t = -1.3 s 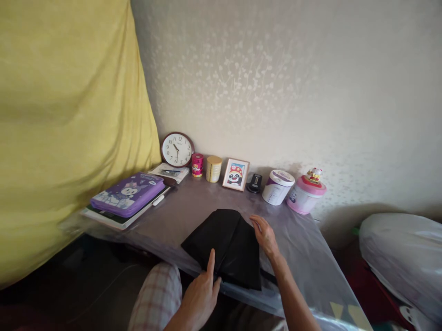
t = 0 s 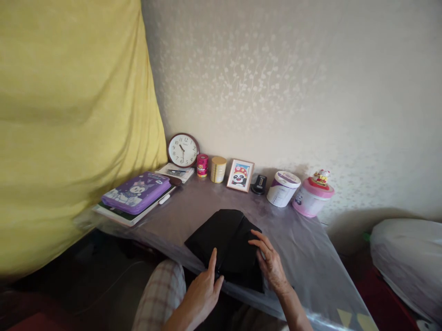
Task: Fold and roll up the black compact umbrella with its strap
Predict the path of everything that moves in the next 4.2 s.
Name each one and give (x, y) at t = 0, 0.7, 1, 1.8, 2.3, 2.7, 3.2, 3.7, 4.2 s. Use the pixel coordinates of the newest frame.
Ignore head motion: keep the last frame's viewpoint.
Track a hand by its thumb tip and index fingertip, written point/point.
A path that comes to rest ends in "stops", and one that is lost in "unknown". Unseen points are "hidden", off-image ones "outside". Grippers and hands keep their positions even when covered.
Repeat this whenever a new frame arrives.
left hand: (220, 274)/(214, 249) (220, 274)/(214, 251) (220, 277)/(213, 256) (217, 283)/(221, 253) (216, 279)/(217, 253) stops
right hand: (258, 249)/(249, 243) (228, 223)/(221, 220) (219, 226)/(214, 225) (217, 227)/(213, 226) (218, 234)/(214, 230) (231, 219)/(228, 215) (235, 219)/(232, 215) (246, 226)/(242, 220) (269, 248)/(265, 241)

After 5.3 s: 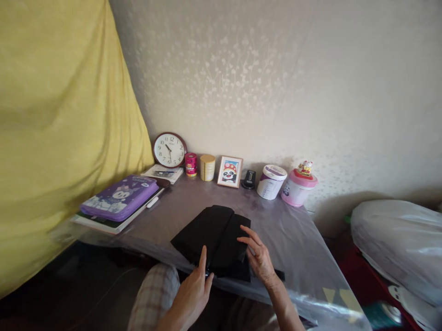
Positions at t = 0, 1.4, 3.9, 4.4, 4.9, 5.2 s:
black compact umbrella: (215, 242) (215, 244) (267, 280) (237, 260) (227, 249) (229, 250)
left hand: (209, 272)/(203, 248) (214, 281)/(203, 255) (230, 330)/(216, 267) (212, 286)/(203, 254) (210, 280)/(202, 254) (210, 283)/(205, 254)
right hand: (248, 246)/(238, 240) (208, 229)/(201, 228) unknown

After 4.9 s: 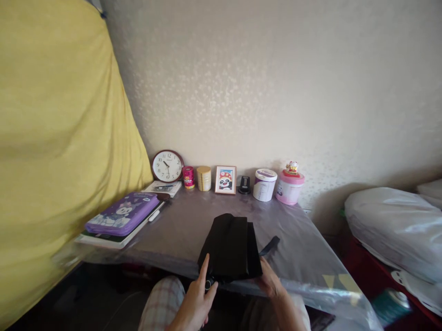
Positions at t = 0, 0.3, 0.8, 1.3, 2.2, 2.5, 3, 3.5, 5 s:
left hand: (215, 279)/(205, 255) (215, 281)/(208, 255) (217, 284)/(211, 256) (218, 285)/(210, 256) (216, 287)/(210, 263) (216, 286)/(209, 265) (215, 287)/(218, 259) (215, 287)/(216, 259) (215, 287)/(211, 267)

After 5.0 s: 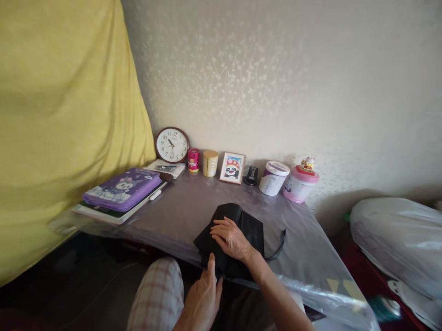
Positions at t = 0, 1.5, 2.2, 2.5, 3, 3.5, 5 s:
left hand: (216, 277)/(213, 256) (217, 275)/(213, 254) (216, 276)/(214, 255) (216, 275)/(214, 255) (216, 274)/(209, 250) (216, 276)/(219, 249) (216, 276)/(212, 255)
right hand: (216, 234)/(211, 233) (261, 237)/(259, 237) (237, 216)/(239, 211) (225, 214)/(229, 208) (221, 216)/(226, 209) (219, 216)/(220, 210) (213, 239)/(206, 236)

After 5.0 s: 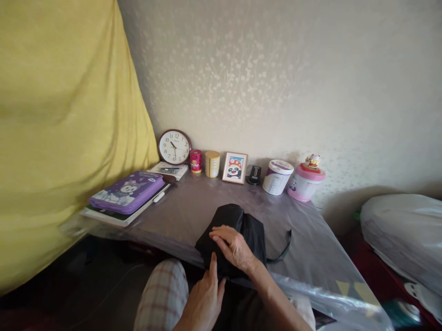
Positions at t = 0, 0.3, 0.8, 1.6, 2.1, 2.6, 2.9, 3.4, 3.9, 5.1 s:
left hand: (220, 278)/(215, 257) (220, 279)/(214, 256) (221, 278)/(217, 247) (222, 276)/(217, 250) (222, 277)/(217, 250) (222, 276)/(217, 250) (221, 276)/(218, 249) (224, 276)/(218, 250) (221, 277)/(218, 258) (219, 279)/(215, 251)
right hand: (215, 240)/(208, 238) (223, 225)/(220, 220) (222, 224)/(218, 221) (248, 244)/(243, 238) (271, 242)/(267, 239) (260, 234)/(259, 233) (261, 227)/(255, 226) (239, 214)/(239, 210) (224, 215)/(227, 209) (224, 230)/(217, 228)

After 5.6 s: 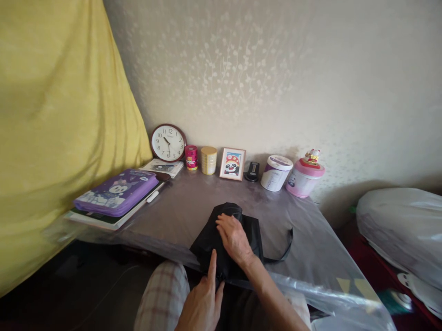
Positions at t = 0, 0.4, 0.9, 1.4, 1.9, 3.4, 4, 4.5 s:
left hand: (218, 282)/(213, 253) (217, 282)/(213, 257) (217, 281)/(212, 252) (218, 282)/(212, 252) (218, 282)/(213, 252) (218, 274)/(210, 246) (217, 278)/(211, 255) (216, 275)/(202, 247)
right hand: (220, 227)/(215, 222) (215, 247)/(207, 242) (250, 247)/(242, 242) (266, 247)/(262, 242) (262, 237)/(261, 233) (251, 216)/(248, 213) (224, 214)/(226, 209) (220, 219)/(221, 212)

